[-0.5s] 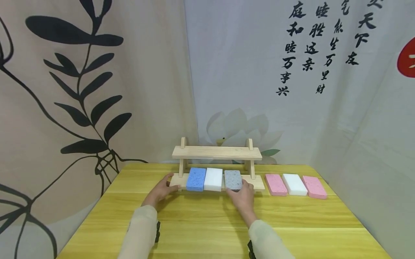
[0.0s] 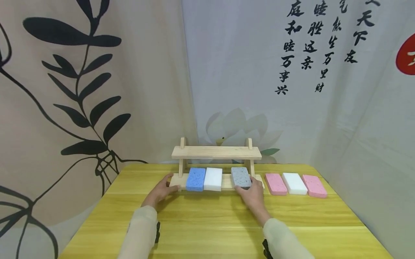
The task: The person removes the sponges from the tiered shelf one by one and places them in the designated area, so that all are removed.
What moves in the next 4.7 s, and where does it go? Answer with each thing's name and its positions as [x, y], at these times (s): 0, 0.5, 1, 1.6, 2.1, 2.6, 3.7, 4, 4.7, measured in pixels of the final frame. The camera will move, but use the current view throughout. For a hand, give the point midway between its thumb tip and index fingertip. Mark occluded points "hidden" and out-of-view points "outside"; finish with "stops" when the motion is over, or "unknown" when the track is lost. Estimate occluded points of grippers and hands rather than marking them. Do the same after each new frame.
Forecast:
gray speckled sponge: [241, 177] [248, 178] [254, 179] [264, 184] [275, 186] [281, 188] [285, 203] stops
right hand: [239, 182] [245, 182] [253, 184] [262, 188] [274, 189] [280, 193] [283, 206] [284, 207] [284, 202]

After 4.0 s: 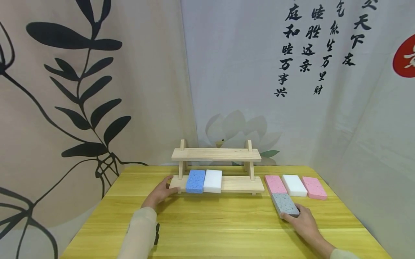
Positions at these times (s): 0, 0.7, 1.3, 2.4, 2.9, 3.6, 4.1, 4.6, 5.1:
right hand: [283, 208] [284, 204] [273, 195] [246, 185] [233, 182] [219, 181] [214, 181] [208, 182] [208, 182]

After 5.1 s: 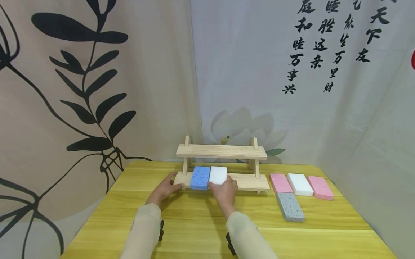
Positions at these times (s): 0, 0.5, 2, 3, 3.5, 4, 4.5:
white sponge: [218, 176] [220, 176] [236, 181] [255, 184] [272, 188] [285, 192] [297, 192]
right hand: [213, 180] [215, 180] [234, 182] [255, 186] [271, 190] [285, 193] [296, 194]

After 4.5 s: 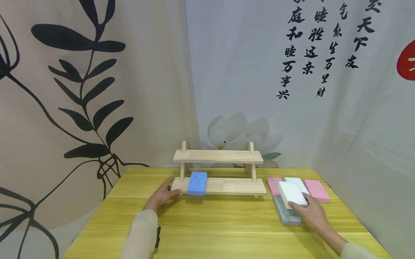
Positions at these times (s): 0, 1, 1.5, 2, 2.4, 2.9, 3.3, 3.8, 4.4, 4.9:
white sponge: [292, 195] [310, 204] [308, 206] stops
right hand: [292, 197] [309, 206] [307, 209] [307, 206] [305, 202] [300, 197] [291, 193] [276, 189] [260, 187] [245, 187]

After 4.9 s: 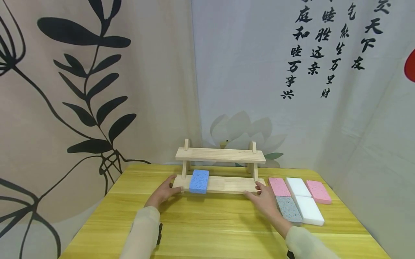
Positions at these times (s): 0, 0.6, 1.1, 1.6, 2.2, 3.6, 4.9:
blue speckled sponge: [199, 181] [199, 181] [199, 181] [199, 181] [200, 180] [201, 180] [228, 184]
right hand: [247, 186] [231, 183] [219, 182] [206, 183] [198, 184] [198, 186] [228, 187]

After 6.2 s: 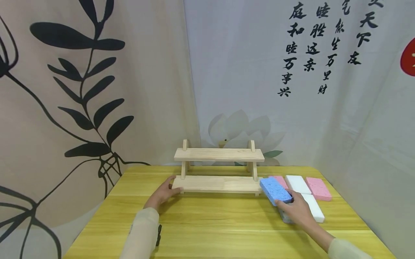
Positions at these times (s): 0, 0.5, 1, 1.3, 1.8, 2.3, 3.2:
blue speckled sponge: [276, 191] [293, 194] [309, 196] [319, 198] [329, 203] [333, 206] [330, 210]
right hand: [277, 194] [293, 198] [311, 200] [320, 201] [332, 206] [337, 210] [335, 210]

